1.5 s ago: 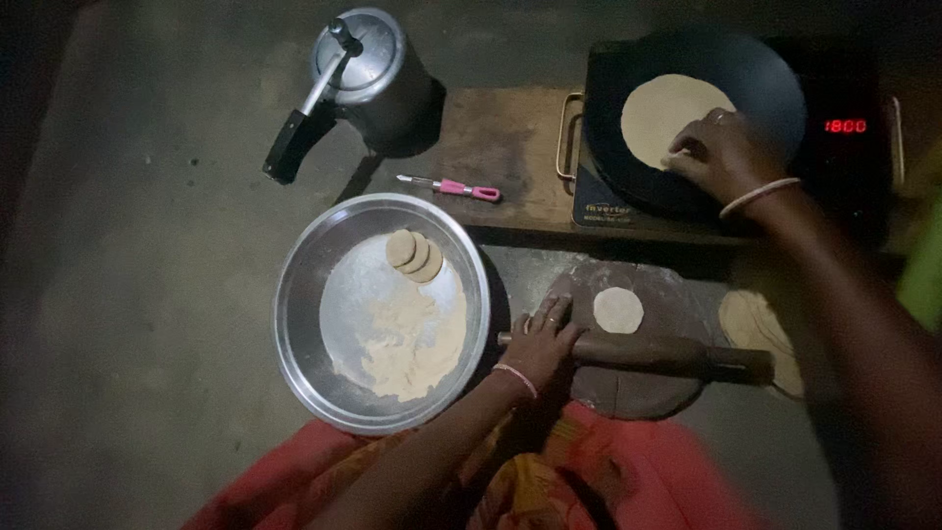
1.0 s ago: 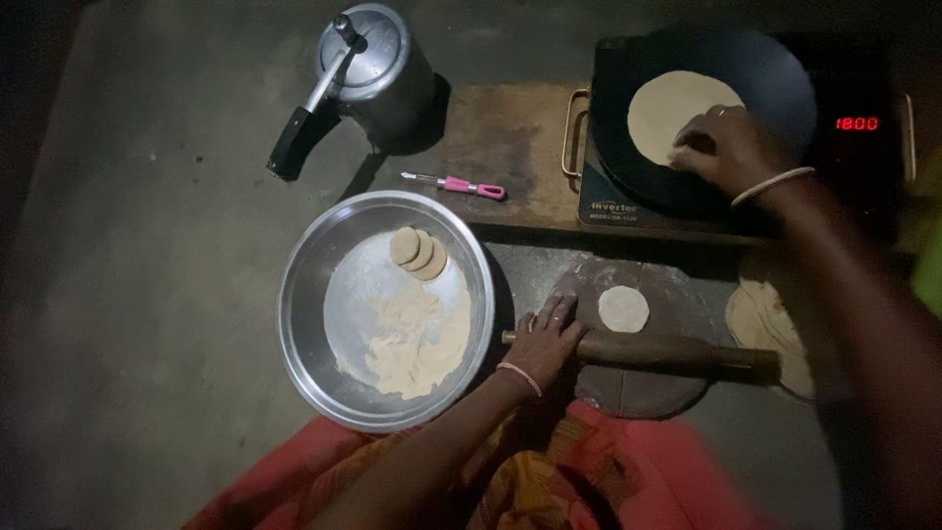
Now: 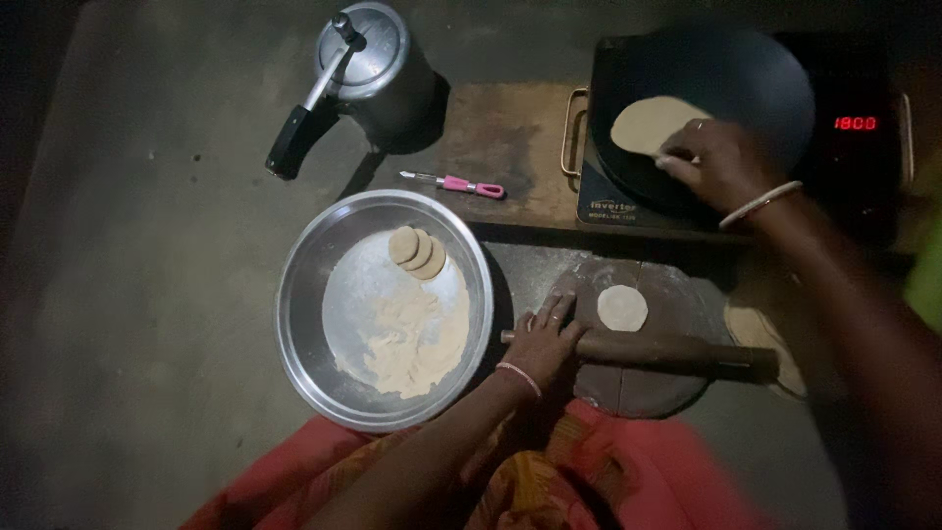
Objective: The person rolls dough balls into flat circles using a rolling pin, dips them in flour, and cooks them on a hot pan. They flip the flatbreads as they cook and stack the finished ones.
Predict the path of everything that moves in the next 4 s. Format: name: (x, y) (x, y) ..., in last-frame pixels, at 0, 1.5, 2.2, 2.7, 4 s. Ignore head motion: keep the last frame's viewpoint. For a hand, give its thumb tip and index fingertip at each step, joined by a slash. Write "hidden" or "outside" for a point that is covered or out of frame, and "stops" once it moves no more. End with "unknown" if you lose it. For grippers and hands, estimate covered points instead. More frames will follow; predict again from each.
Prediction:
round flatbread: (661, 128) (698, 120) stops
flat dough disc: (621, 308) (614, 331) (618, 324) stops
wooden rolling pin: (640, 352) (632, 319) (633, 299) (636, 307) (635, 334)
left hand: (568, 350)/(579, 325) (589, 333)/(581, 293) (591, 307)/(582, 264) (594, 311)/(592, 266) (585, 336)/(579, 296)
right hand: (664, 162)/(668, 150) (661, 343)/(683, 301) (645, 329)/(682, 291) (655, 351)/(664, 310) (650, 360)/(689, 319)

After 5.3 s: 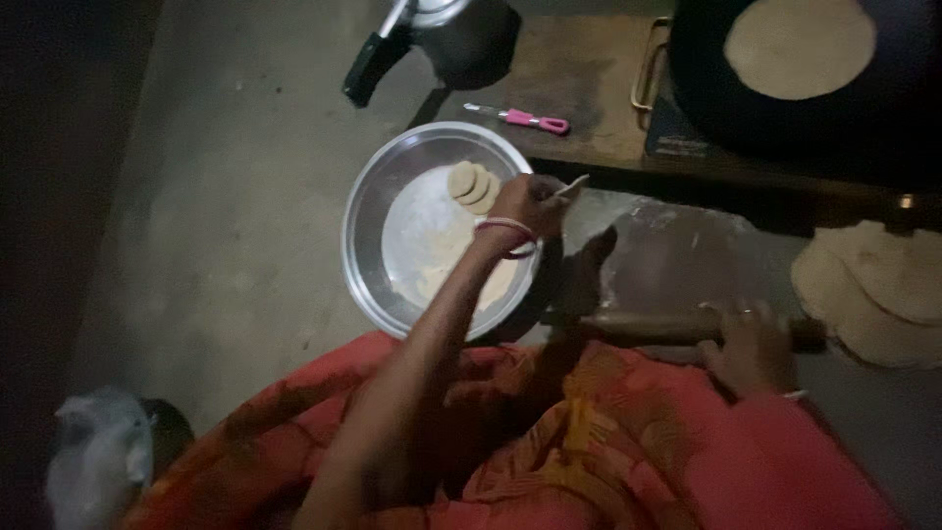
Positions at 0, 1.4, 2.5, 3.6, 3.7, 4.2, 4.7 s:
flat dough disc: (565, 190) (460, 244) (676, 261) (670, 260) (664, 263) (665, 278) (671, 279)
left hand: (561, 203)/(558, 198) (463, 239)/(459, 246) (605, 310)/(620, 288) (606, 306)/(617, 285) (607, 304)/(624, 279) (622, 315)/(605, 270) (618, 300)/(611, 247)
right hand: (700, 344)/(709, 303) (704, 333)/(713, 292) (867, 101)/(860, 92) (682, 250)/(685, 245) (667, 266)/(669, 255) (711, 342)/(742, 293) (717, 332)/(743, 291)

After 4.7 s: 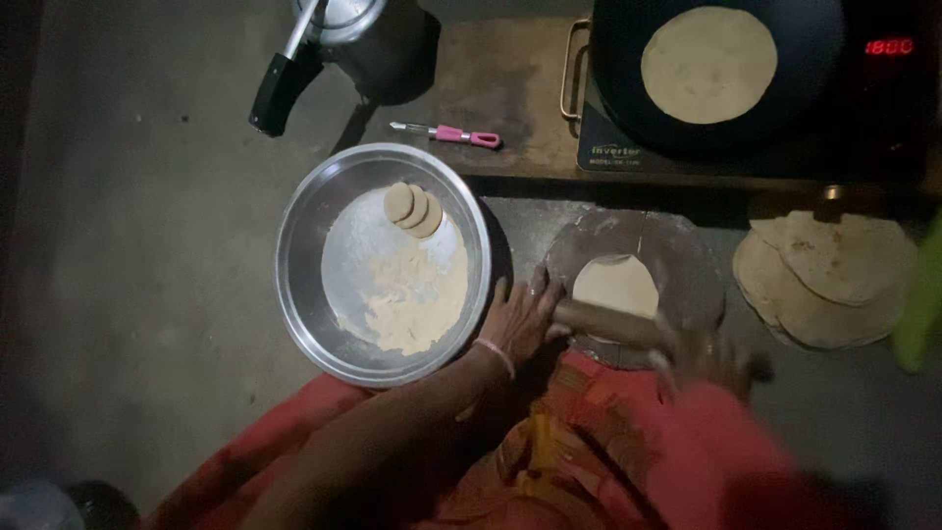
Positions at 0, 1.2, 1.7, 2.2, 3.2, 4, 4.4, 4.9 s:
flat dough disc: (615, 294) (616, 297) (617, 297) (616, 297) (618, 288) (613, 266) (602, 281) (591, 298)
wooden rolling pin: (630, 330) (633, 295) (625, 305) (625, 313) (623, 288) (641, 263) (637, 293) (625, 341)
left hand: (568, 321)/(556, 269) (575, 291)/(571, 237) (570, 301)/(568, 244) (567, 305)/(569, 252) (569, 284)/(557, 237) (533, 306)/(543, 254) (564, 330)/(556, 293) (587, 357)/(559, 322)
right hand: (664, 341)/(682, 299) (681, 343)/(680, 299) (662, 335)/(659, 300) (665, 346)/(669, 307) (645, 320)/(672, 270) (721, 266)/(716, 246) (704, 269)/(709, 269) (601, 286)/(598, 259)

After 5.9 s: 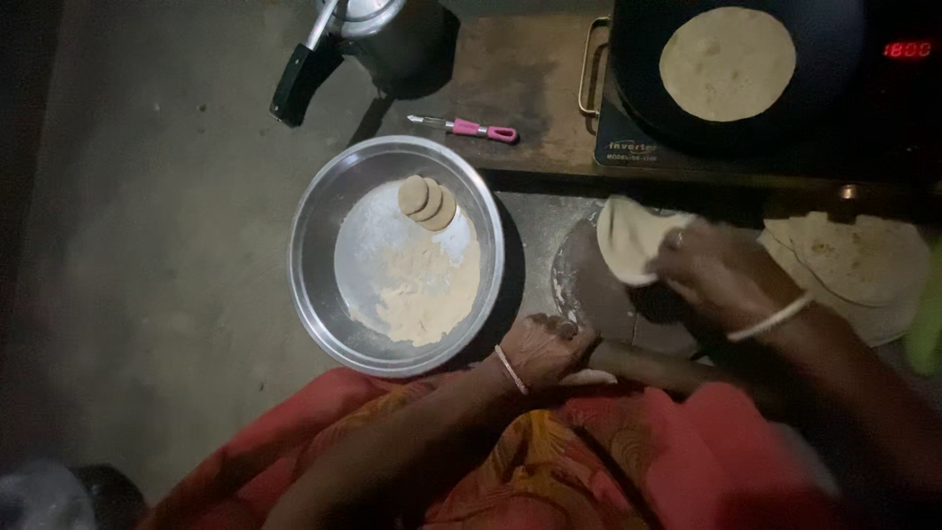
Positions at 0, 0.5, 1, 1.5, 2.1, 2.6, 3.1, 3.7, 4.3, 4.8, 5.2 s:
flat dough disc: (639, 241) (639, 279) (644, 275) (638, 279) (638, 278) (647, 282) stops
wooden rolling pin: (655, 371) (658, 378) (664, 274) (652, 336) (656, 373) (656, 370) (660, 341) (658, 371) (659, 341) (663, 270) (659, 324)
left hand: (611, 383)/(576, 342) (609, 389)/(589, 341) (601, 263)/(579, 230) (593, 311)/(568, 306) (601, 341)/(590, 341) (597, 333)/(584, 338) (601, 307)/(583, 324) (596, 331)/(583, 338) (605, 300)/(602, 297) (603, 228)/(587, 206) (608, 328)/(594, 291)
right hand: (673, 284)/(653, 273) (619, 343)/(605, 285) (739, 253)/(740, 242) (720, 308)/(720, 300) (653, 247)/(664, 239) (704, 287)/(703, 279) (684, 271)/(675, 260) (631, 315)/(616, 299) (687, 279)/(682, 261) (746, 235)/(743, 216) (734, 307)/(739, 307)

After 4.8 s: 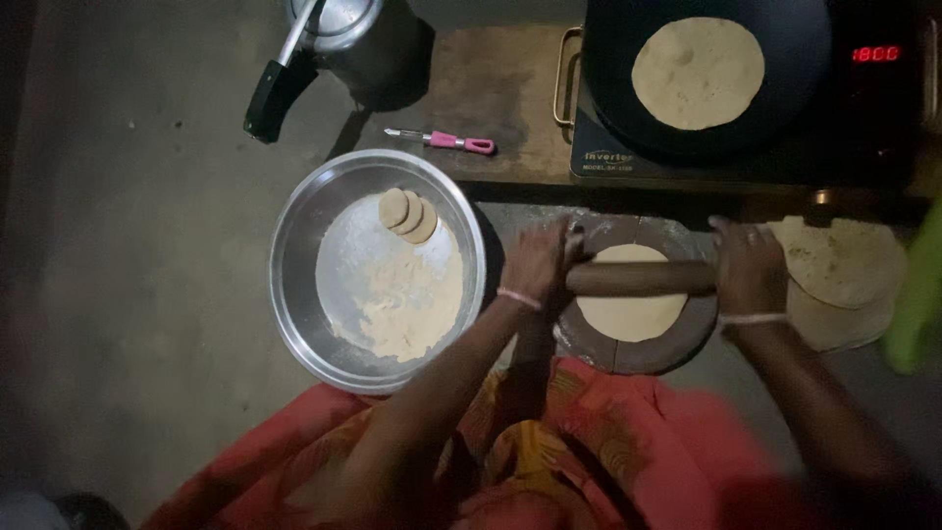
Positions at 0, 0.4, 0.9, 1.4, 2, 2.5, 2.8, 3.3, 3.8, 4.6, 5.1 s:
round flatbread: (698, 74) (698, 74) (698, 74) (696, 62) (694, 62) (701, 11) (675, 40) (675, 40) (675, 40) hidden hidden
wooden rolling pin: (643, 278) (641, 331) (629, 332) (633, 341) stops
bunch of cooked flatbreads: (836, 262) (836, 262) (836, 262) (836, 262) (836, 262) (836, 262) (836, 262) (860, 237) (827, 162) (672, 40) (674, 43)
left hand: (582, 238)/(566, 217) (591, 338)/(576, 301) (565, 335)/(564, 304) (567, 338)/(564, 301) (564, 341)/(560, 305) (565, 340)/(562, 303) (563, 343)/(567, 300) (569, 338)/(570, 295) (569, 340)/(575, 297) (571, 339)/(567, 301) (568, 341)/(562, 305)
right hand: (722, 241)/(718, 223) (714, 312)/(719, 311) (691, 295)/(685, 294) (711, 124)/(705, 113) (716, 131)/(713, 122) outside/(860, 4) (876, 146)/(880, 149) (825, 256)/(837, 237) (858, 162)/(863, 130) (639, 90)/(644, 34) (640, 86)/(638, 40)

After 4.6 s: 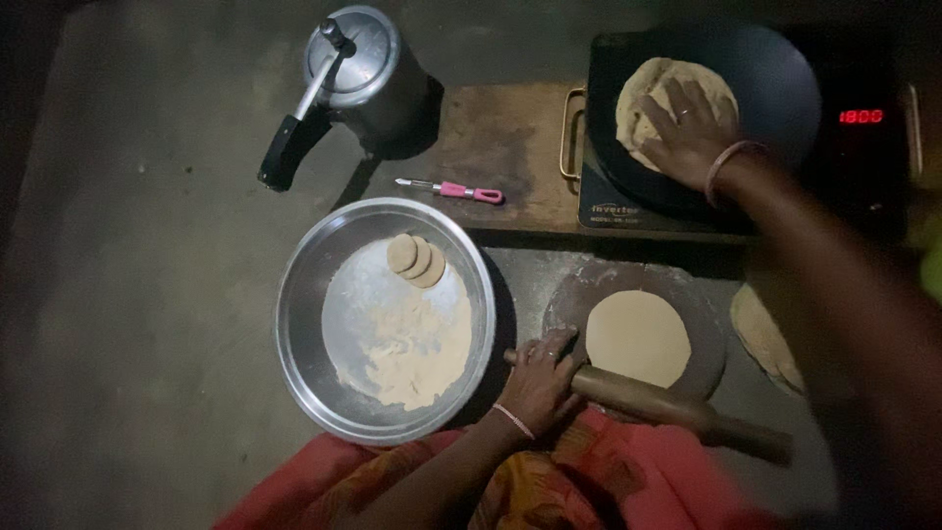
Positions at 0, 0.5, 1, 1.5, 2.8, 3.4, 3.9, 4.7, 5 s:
wooden rolling pin: (646, 402) (643, 397) (639, 397) (639, 399) (638, 384) (638, 386) (643, 395) stops
bunch of cooked flatbreads: (676, 113) (676, 114) (671, 120) (667, 119) (824, 315) stops
right hand: (642, 151)/(645, 101) (642, 148)/(639, 106) (667, 152)/(668, 122) (678, 152)/(672, 135) (902, 306)/(889, 305) (805, 252)/(838, 249) (669, 322)/(674, 295) (645, 304)/(654, 289) (650, 308)/(653, 298)

